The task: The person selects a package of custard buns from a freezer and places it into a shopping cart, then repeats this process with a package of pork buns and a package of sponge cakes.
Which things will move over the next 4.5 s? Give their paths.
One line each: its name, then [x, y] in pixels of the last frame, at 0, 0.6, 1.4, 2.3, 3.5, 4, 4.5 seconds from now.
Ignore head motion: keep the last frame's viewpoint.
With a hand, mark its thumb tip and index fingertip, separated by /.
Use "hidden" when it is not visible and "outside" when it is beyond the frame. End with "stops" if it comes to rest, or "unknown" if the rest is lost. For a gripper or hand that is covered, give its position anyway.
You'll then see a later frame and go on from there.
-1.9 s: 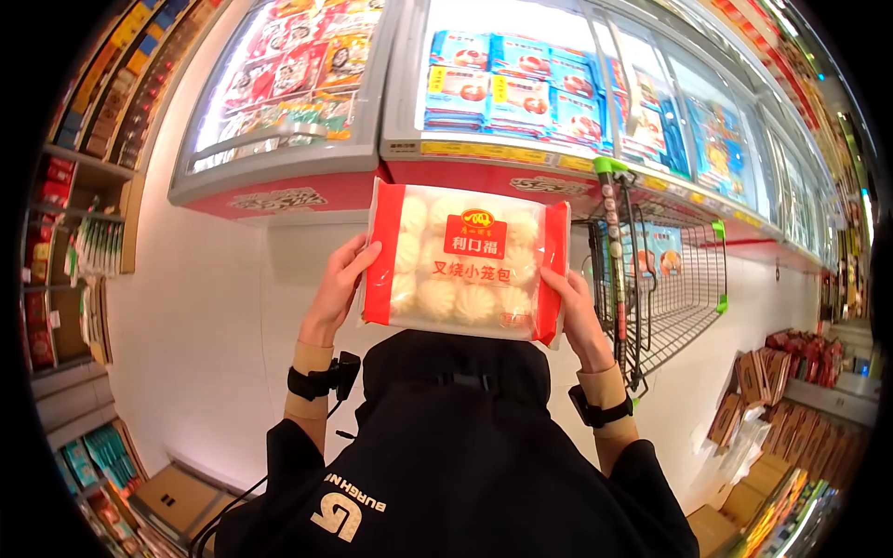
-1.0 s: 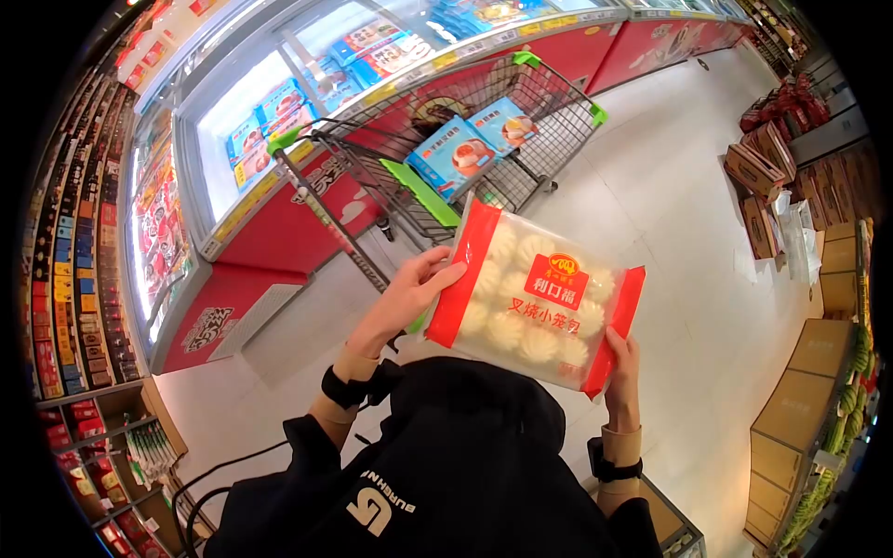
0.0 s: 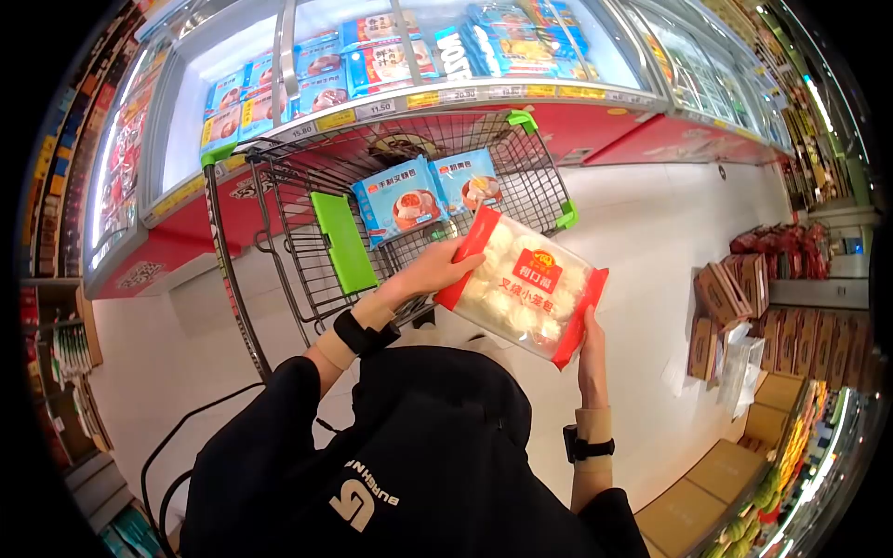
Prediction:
red and clear pack of small buns: [523, 286] [490, 188] [472, 171] stops
left hand: [483, 259]/[477, 248] [456, 187]/[456, 193] [464, 169]/[446, 165] [371, 330]/[379, 353] [220, 472]/[238, 490] [176, 330]/[181, 351] [189, 249]/[190, 264]
right hand: [593, 305]/[569, 308] [528, 157]/[526, 183] [494, 159]/[501, 169] [408, 294]/[445, 303] [196, 396]/[224, 404] [208, 319]/[226, 344] [215, 291]/[218, 325]

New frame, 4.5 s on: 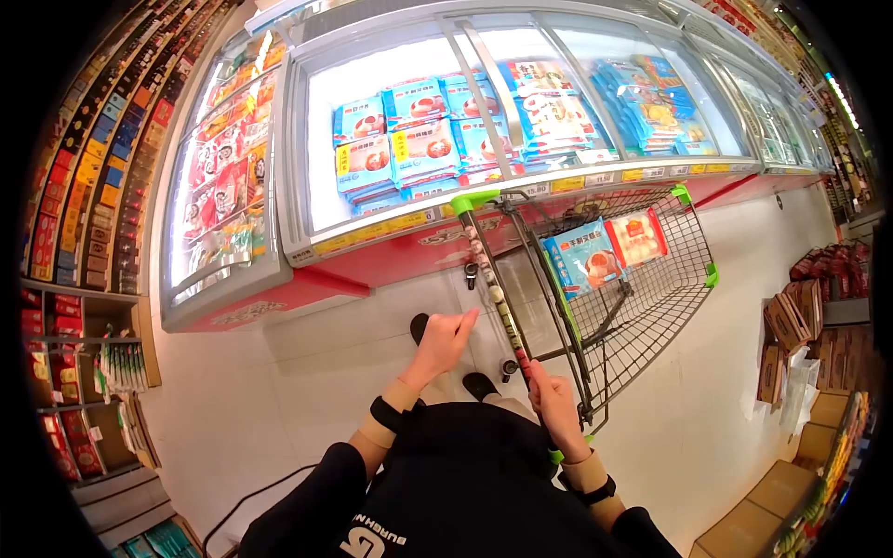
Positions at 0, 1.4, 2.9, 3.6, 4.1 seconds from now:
blue pack of pork buns: [481, 141] [481, 141] [478, 127] [474, 116] [473, 125]
left hand: [474, 315]/[462, 331] [322, 184]/[321, 183] [362, 162]/[362, 164] [362, 156]/[360, 157] [356, 150]/[354, 149]
right hand: [534, 365]/[542, 399] [451, 124]/[450, 127] [477, 136]/[476, 143] [481, 127]/[479, 131] [487, 131]/[487, 151]

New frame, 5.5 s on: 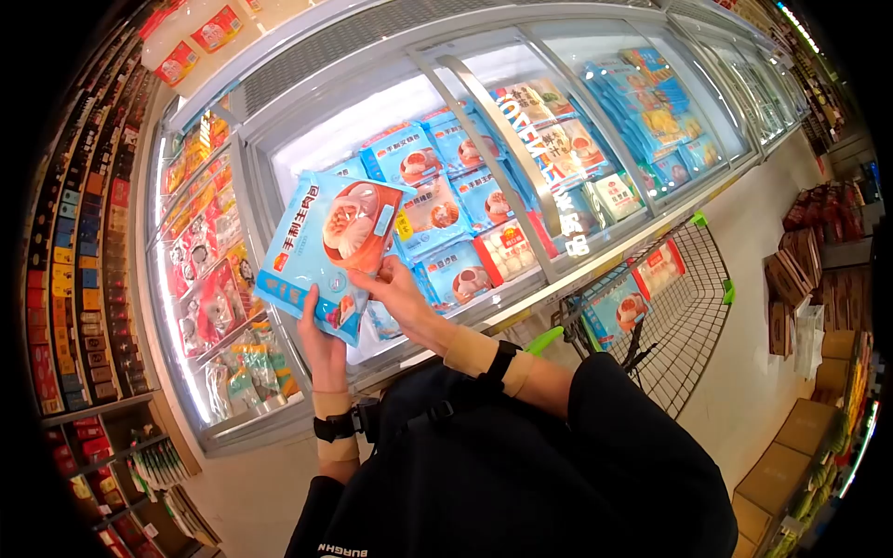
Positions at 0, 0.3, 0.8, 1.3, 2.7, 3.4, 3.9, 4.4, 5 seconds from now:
blue pack of pork buns: [329, 251] [333, 245] [352, 276] [358, 274] [367, 280] [385, 272] [382, 277] [366, 275] [361, 290]
left hand: [314, 289]/[315, 275] [307, 295]/[306, 279] [319, 314]/[314, 290] [305, 304]/[315, 292] [320, 315]/[319, 299] [303, 294]/[330, 286] [300, 286]/[295, 262] [292, 298]/[304, 289] [293, 314]/[306, 304]
right hand: [355, 272]/[363, 264] [392, 268]/[386, 253] [419, 211]/[413, 218] [419, 225]/[412, 224] [434, 233]/[429, 211] [431, 252]/[425, 242] [436, 244]/[430, 235] [410, 226]/[412, 220] [402, 237]/[404, 233]

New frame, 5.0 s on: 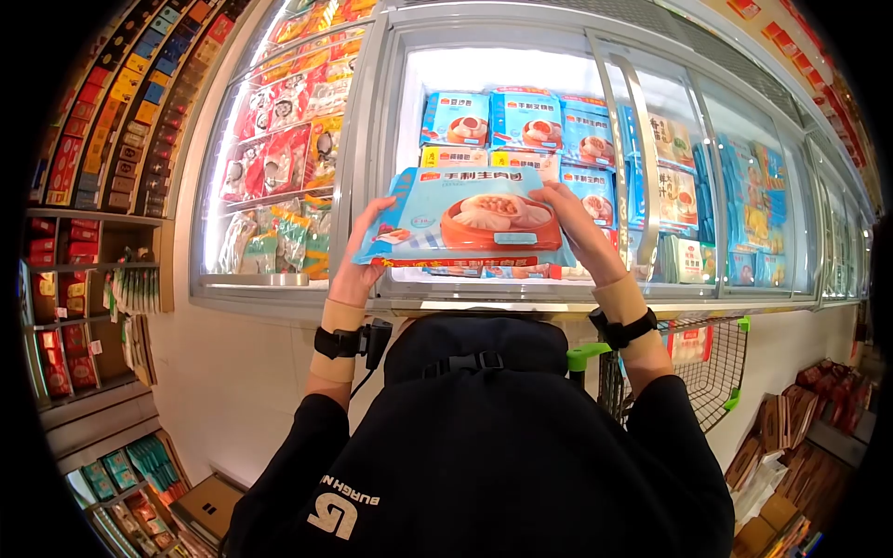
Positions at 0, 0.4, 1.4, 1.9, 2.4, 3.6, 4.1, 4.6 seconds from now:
blue pack of pork buns: [467, 216] [462, 219] [449, 219] [474, 236] [477, 227] [465, 265] [350, 378] [378, 450]
left hand: [384, 203]/[400, 200] [400, 203]/[398, 184] [380, 205]/[414, 197] [395, 208]/[389, 191] [401, 212]/[387, 173] [389, 254]/[399, 239] [297, 366]/[309, 350] [332, 434]/[344, 415]
right hand: [538, 191]/[533, 187] [531, 203]/[538, 180] [541, 201]/[508, 166] [550, 211]/[535, 210] [543, 231]/[541, 214] [543, 251]/[545, 234] [405, 362]/[410, 339] [437, 466]/[442, 446]

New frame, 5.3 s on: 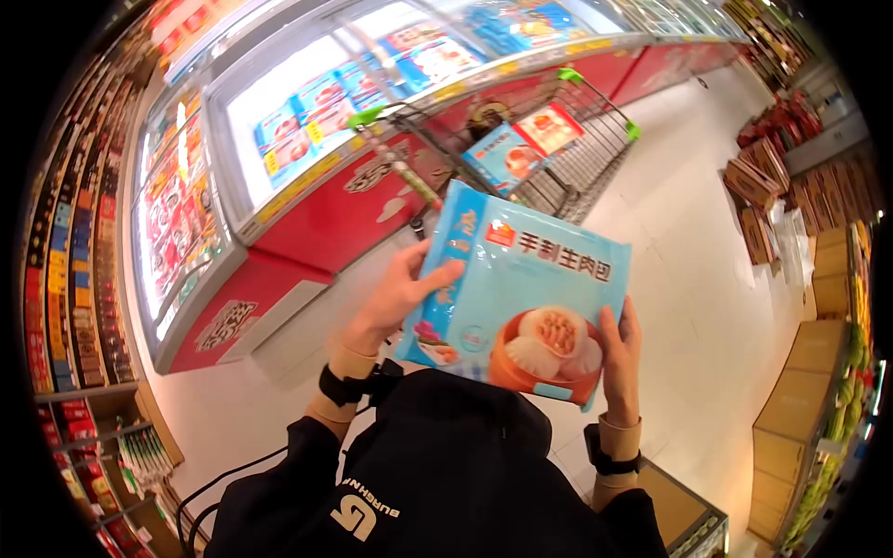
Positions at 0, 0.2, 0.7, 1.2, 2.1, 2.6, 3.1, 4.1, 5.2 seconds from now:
blue pack of pork buns: [519, 297] [617, 333] [668, 318] [674, 185] [606, 126] [570, 133] [546, 133] stops
left hand: [462, 267]/[468, 248] [603, 304]/[599, 290] [683, 283]/[669, 278] [672, 148]/[662, 150] [599, 109]/[589, 115] [555, 116]/[544, 129] [536, 121]/[517, 133] [611, 156]/[597, 158] [610, 187]/[597, 198]
right hand: [604, 306]/[601, 290] [689, 354]/[681, 341] [716, 345]/[711, 338] [716, 195]/[712, 196] [628, 103]/[621, 106] [581, 106]/[583, 113] [555, 112]/[558, 114] [629, 132]/[626, 127] [624, 145]/[623, 130]

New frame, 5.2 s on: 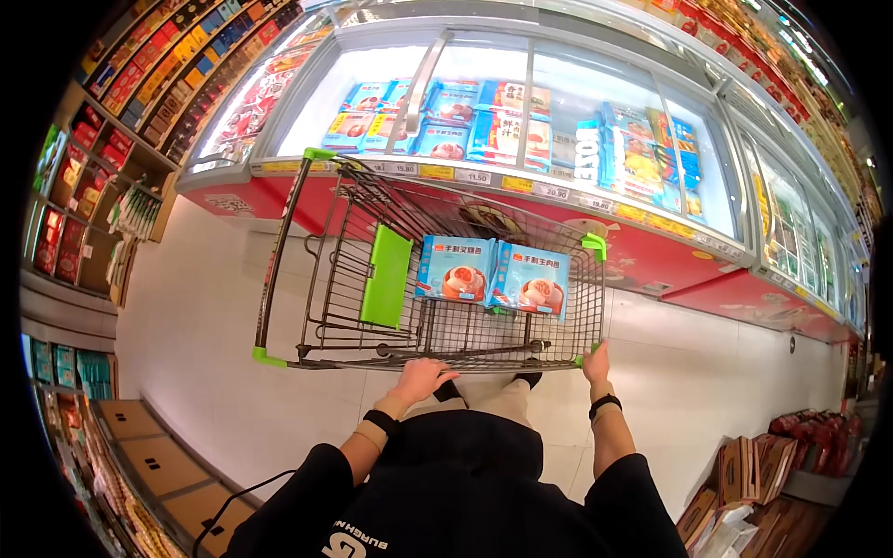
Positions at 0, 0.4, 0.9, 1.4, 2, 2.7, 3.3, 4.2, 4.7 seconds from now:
sliding glass freezer lid: [467, 105] [467, 105] [467, 105] [467, 105] [467, 105] [467, 105] [467, 105] [474, 79] [486, 77]
left hand: [457, 376]/[445, 372] [454, 374]/[441, 369] [452, 361]/[439, 359] [421, 370]/[412, 364] [290, 398]/[285, 413] [212, 346]/[211, 363] [227, 218]/[222, 229] [261, 146]/[263, 143] [266, 145]/[270, 140]
right hand: [584, 354]/[602, 338] [578, 354]/[596, 339] [572, 354]/[588, 341] [575, 351]/[593, 337] [530, 318]/[527, 325] [334, 208]/[326, 235] [342, 174]/[331, 202] [447, 106]/[476, 98] [460, 97]/[480, 112]

